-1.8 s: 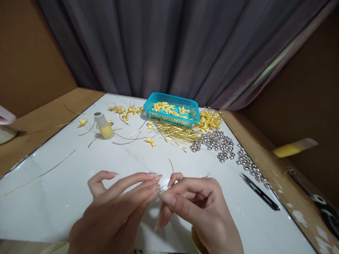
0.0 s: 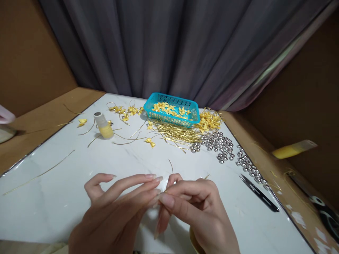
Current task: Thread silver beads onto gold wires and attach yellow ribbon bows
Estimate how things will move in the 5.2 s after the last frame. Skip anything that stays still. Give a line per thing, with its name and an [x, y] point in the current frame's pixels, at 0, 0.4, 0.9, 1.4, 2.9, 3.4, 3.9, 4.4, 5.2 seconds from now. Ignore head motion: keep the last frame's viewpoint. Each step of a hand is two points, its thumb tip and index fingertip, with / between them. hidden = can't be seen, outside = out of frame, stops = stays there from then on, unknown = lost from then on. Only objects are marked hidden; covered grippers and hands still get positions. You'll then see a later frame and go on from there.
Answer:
thin sewing needle: [162, 192] [175, 193] [180, 181] [185, 171] [199, 163] [199, 163] [198, 163] [197, 162] [196, 161]
left hand: [135, 201]/[153, 195] [136, 159]/[137, 161] [189, 144]/[182, 159] [187, 166]/[182, 186] [190, 169]/[214, 188] [187, 167]/[220, 170] [192, 167]/[205, 192] [197, 164]/[209, 191] [198, 165]/[215, 191]
right hand: [161, 194]/[151, 214] [178, 189]/[173, 208] [212, 174]/[208, 190] [187, 174]/[179, 188] [200, 172]/[204, 187] [198, 170]/[202, 186] [202, 170]/[204, 183] [201, 166]/[205, 181] [202, 165]/[203, 178]

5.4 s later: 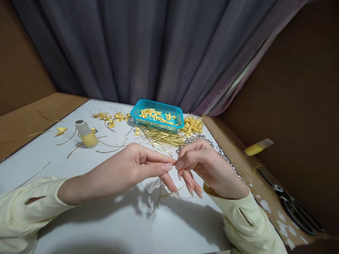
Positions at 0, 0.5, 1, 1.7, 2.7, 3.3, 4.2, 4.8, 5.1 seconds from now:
left hand: [176, 167]/[192, 184] [173, 167]/[185, 187] [173, 167]/[183, 189] [171, 166]/[183, 187] [172, 166]/[184, 185] [169, 168]/[183, 186] [173, 166]/[182, 189] [174, 170]/[182, 190] [173, 173]/[181, 198]
right hand: [180, 167]/[179, 178] [180, 166]/[179, 177] [180, 166]/[179, 177] [178, 164]/[178, 175] [176, 164]/[177, 175] [176, 165]/[176, 176] [177, 166]/[177, 177] [177, 169]/[182, 180] [179, 172]/[185, 182]

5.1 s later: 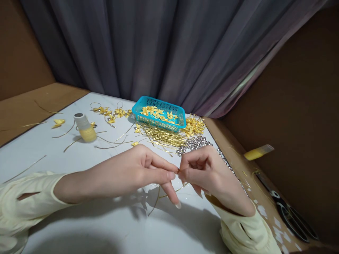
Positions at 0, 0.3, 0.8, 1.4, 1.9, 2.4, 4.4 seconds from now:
left hand: [177, 175]/[185, 202] [179, 177]/[186, 205] [176, 179]/[184, 212] [174, 170]/[177, 183] [168, 151]/[161, 158] [162, 199]/[153, 209] [196, 172]/[188, 179]
right hand: [182, 174]/[188, 186] [181, 178]/[193, 188] [182, 179]/[193, 188] [196, 167]/[200, 177] [216, 159]/[217, 167] [234, 148]/[225, 152] [301, 122]/[296, 125]

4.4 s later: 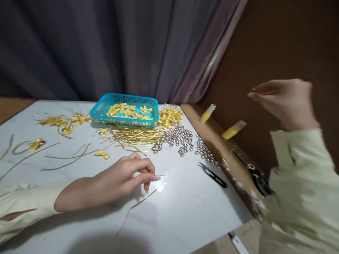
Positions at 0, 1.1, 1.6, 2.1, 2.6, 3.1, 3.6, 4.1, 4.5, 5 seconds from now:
thin yellow thread: hidden [237, 151] [237, 151] [237, 151] [233, 153] [233, 151] [229, 154] [244, 157] [241, 155] hidden
left hand: [156, 175]/[150, 185] [216, 212]/[213, 200] [210, 202]/[210, 189] [209, 192]/[208, 179] [212, 191]/[208, 181] [212, 191]/[209, 181] [212, 190]/[209, 180] [232, 177]/[221, 157] [256, 173]/[245, 177] [154, 143]/[144, 160]
right hand: [259, 94]/[258, 98] [245, 170]/[248, 181] [256, 153]/[255, 160] [246, 151]/[247, 156] [231, 151]/[233, 155] [233, 144]/[233, 150] [231, 153]/[234, 155] [252, 144]/[253, 152] [234, 141]/[240, 148] [194, 192]/[202, 189]

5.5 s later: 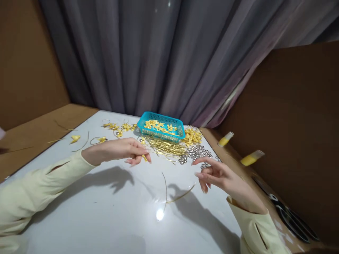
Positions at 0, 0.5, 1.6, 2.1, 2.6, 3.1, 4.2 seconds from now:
small yellow ribbon bow: [145, 157] [145, 157] [145, 157] [145, 157] [145, 157] [146, 156] [166, 181]
thin sewing needle: hidden [205, 179] [207, 173] [211, 184] [214, 192] [197, 189] hidden
right hand: [197, 174]/[194, 171] [193, 171]/[192, 169] [195, 175]/[189, 175] unknown

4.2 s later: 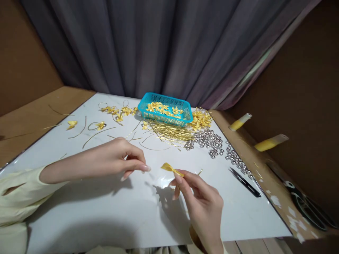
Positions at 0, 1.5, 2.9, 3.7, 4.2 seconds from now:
small yellow ribbon bow: [172, 169] [161, 154] stops
yellow ribbon bow with tails: [72, 124] [69, 126] [161, 175] [157, 204] [156, 205]
left hand: [148, 168]/[140, 178] [86, 118]/[86, 116] [161, 182]/[161, 181] [157, 206]/[143, 205] [154, 202]/[141, 204]
right hand: [178, 179]/[175, 174] [171, 170]/[172, 169] [167, 189]/[169, 194] [160, 214]/[165, 222] [161, 217]/[166, 218]

